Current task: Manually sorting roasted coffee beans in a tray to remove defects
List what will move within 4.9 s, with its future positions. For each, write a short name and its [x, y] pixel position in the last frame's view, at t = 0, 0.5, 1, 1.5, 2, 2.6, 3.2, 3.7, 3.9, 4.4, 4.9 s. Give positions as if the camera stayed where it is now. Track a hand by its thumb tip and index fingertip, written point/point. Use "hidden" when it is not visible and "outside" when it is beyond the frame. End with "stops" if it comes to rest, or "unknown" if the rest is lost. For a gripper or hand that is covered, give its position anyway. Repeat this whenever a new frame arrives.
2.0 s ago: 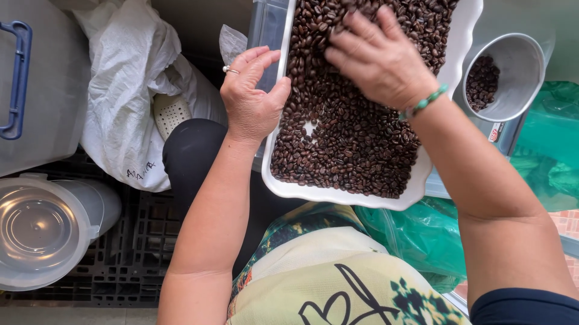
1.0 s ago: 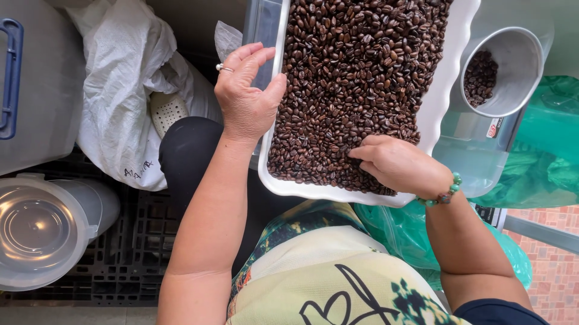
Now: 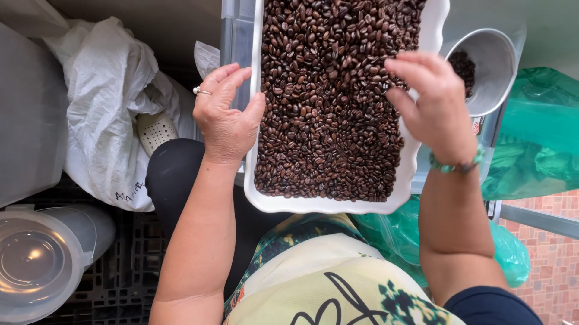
handful of roasted coffee beans: hidden [334, 103] [334, 106] [331, 97] [338, 87] [331, 91] [322, 93] stops
left hand: [255, 91]/[248, 71] [298, 115]/[291, 79] [293, 93]/[282, 90] [282, 64]/[306, 62] [287, 61]/[311, 62] [283, 58]/[312, 53] [280, 59]/[312, 55] [279, 60]/[303, 57] [280, 59]/[317, 52] [280, 58]/[321, 49] [277, 60]/[295, 57]
right hand: [390, 87]/[387, 62] [364, 113]/[369, 85] [364, 113]/[364, 87] [363, 101]/[369, 94] [351, 98]/[349, 74] [369, 98]/[359, 51] [360, 158]/[350, 136] [360, 126]/[354, 113] [350, 97]/[347, 83] [343, 92]/[337, 82] [377, 75]/[372, 78]

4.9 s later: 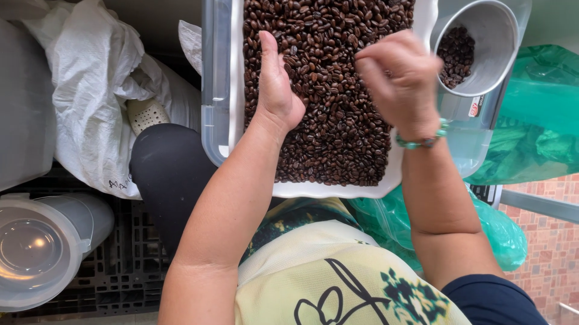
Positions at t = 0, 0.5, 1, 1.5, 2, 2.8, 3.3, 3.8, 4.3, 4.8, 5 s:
handful of roasted coffee beans: [306, 70] [307, 70] [315, 64] [326, 103] [310, 75] [326, 69] [329, 66] [320, 67] [310, 72] [312, 70] [315, 70]
left hand: [259, 36]/[283, 36] [263, 35]/[274, 37] [288, 39]/[297, 31] [296, 78]/[292, 61] [283, 53]/[311, 43] [288, 23]/[307, 30] [284, 30]/[321, 30] [285, 31]/[321, 32] [286, 33]/[321, 34] [286, 33]/[320, 33] [286, 33]/[309, 35]
right hand: [368, 53]/[363, 56] [461, 59]/[462, 45] [352, 139]/[367, 83] [360, 121]/[362, 84] [340, 99]/[322, 54] [360, 93]/[371, 43] [356, 90]/[358, 43] [348, 75]/[353, 40] [318, 65]/[316, 56] [336, 64]/[333, 64] [364, 58]/[360, 68]

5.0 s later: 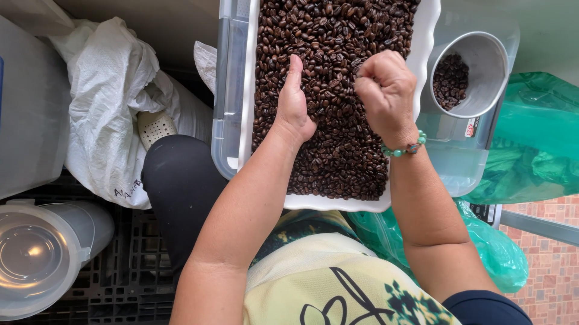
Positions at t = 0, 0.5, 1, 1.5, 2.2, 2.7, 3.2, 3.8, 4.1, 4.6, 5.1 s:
white scalloped tray of coffee beans: [334, 79] [334, 79] [334, 79] [334, 79] [334, 79] [334, 79] [334, 79] [334, 79] [334, 79] [334, 79] [325, 66]
left hand: [295, 55]/[315, 57] [291, 55]/[301, 61] [292, 54]/[315, 57] [292, 53]/[316, 55] [291, 53]/[318, 55] [292, 53]/[321, 52] [290, 54]/[302, 62] [291, 54]/[305, 61] [293, 53]/[320, 59] [291, 51]/[313, 54] [295, 50]/[325, 49]
right hand: [366, 79]/[363, 88] [460, 67]/[457, 68] [349, 61]/[348, 48] [352, 66]/[345, 67] [336, 28]/[332, 17] [329, 25]/[326, 21] [457, 54]/[451, 52] [352, 4]/outside outside [443, 13]/[434, 10] [396, 124]/[404, 114]

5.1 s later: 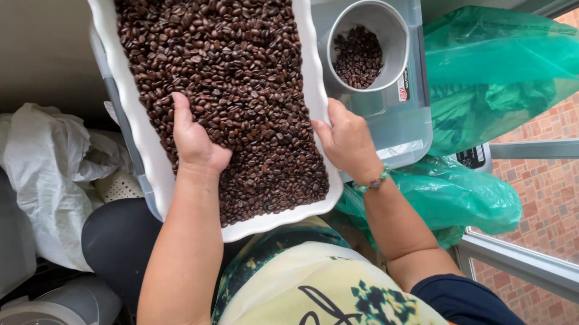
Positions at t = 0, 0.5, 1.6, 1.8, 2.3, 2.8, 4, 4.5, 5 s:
round metal cup: [368, 46] [374, 43] [378, 28] stops
left hand: [176, 93]/[211, 78] [174, 92]/[208, 76] [186, 104]/[206, 94] [195, 93]/[206, 86] [224, 106]/[195, 82] [218, 108]/[191, 93] [214, 109]/[194, 93] stops
right hand: [315, 122]/[322, 108] [360, 85]/[360, 77] [291, 82]/[286, 74] [272, 82]/[263, 58] [273, 86]/[256, 71] [296, 23]/[281, 16] [270, 28]/[280, 36] [247, 46]/[246, 43] [348, 26]/[338, 27]

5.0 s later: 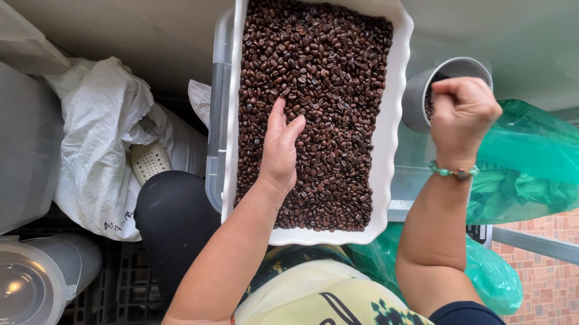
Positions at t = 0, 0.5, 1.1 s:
right hand: [443, 89]/[434, 86] [471, 97]/[464, 91] [389, 76]/[389, 77]

